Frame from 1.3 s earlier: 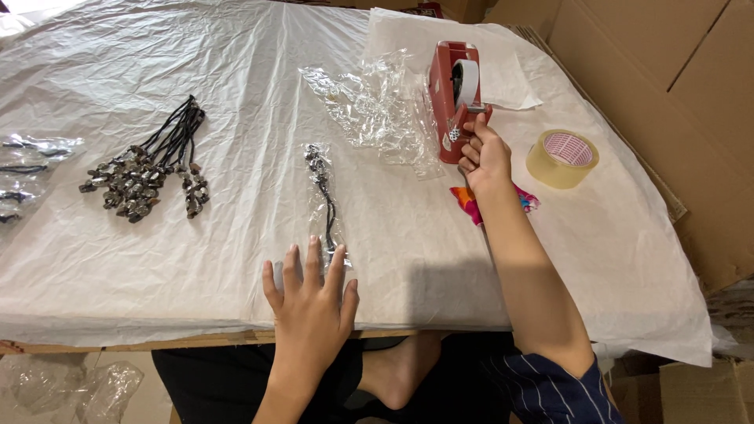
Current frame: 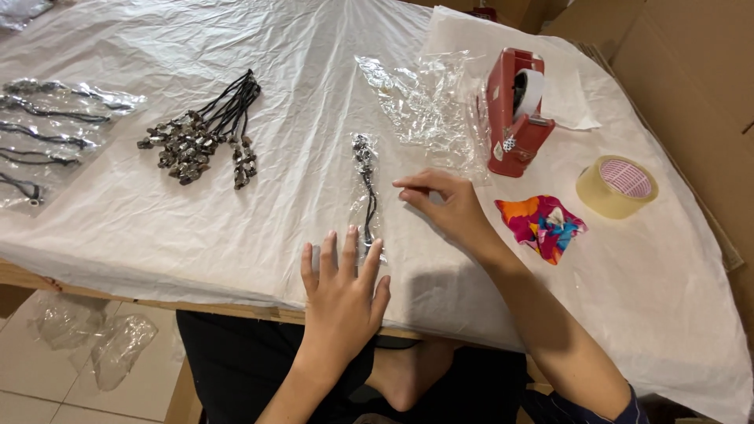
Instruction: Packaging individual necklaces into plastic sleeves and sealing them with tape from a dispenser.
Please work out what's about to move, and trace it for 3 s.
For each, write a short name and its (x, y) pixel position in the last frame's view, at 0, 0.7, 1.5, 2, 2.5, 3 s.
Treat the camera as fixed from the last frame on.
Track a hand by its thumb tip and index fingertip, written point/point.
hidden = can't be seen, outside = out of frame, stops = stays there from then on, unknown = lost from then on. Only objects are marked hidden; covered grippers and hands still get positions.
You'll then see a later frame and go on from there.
small piece of clear tape: (397, 190) (383, 221) (378, 227) (377, 228) (379, 223) hidden
left hand: (387, 278)/(379, 243) (389, 279)/(382, 242) (394, 279)/(377, 236) (371, 224)/(361, 198) (371, 221)/(368, 219) (380, 230)/(368, 198)
right hand: (400, 194)/(393, 184) (385, 222)/(383, 232) (380, 234)/(375, 205) (381, 235)/(371, 213) (382, 234)/(385, 166) (393, 195)/(391, 193)

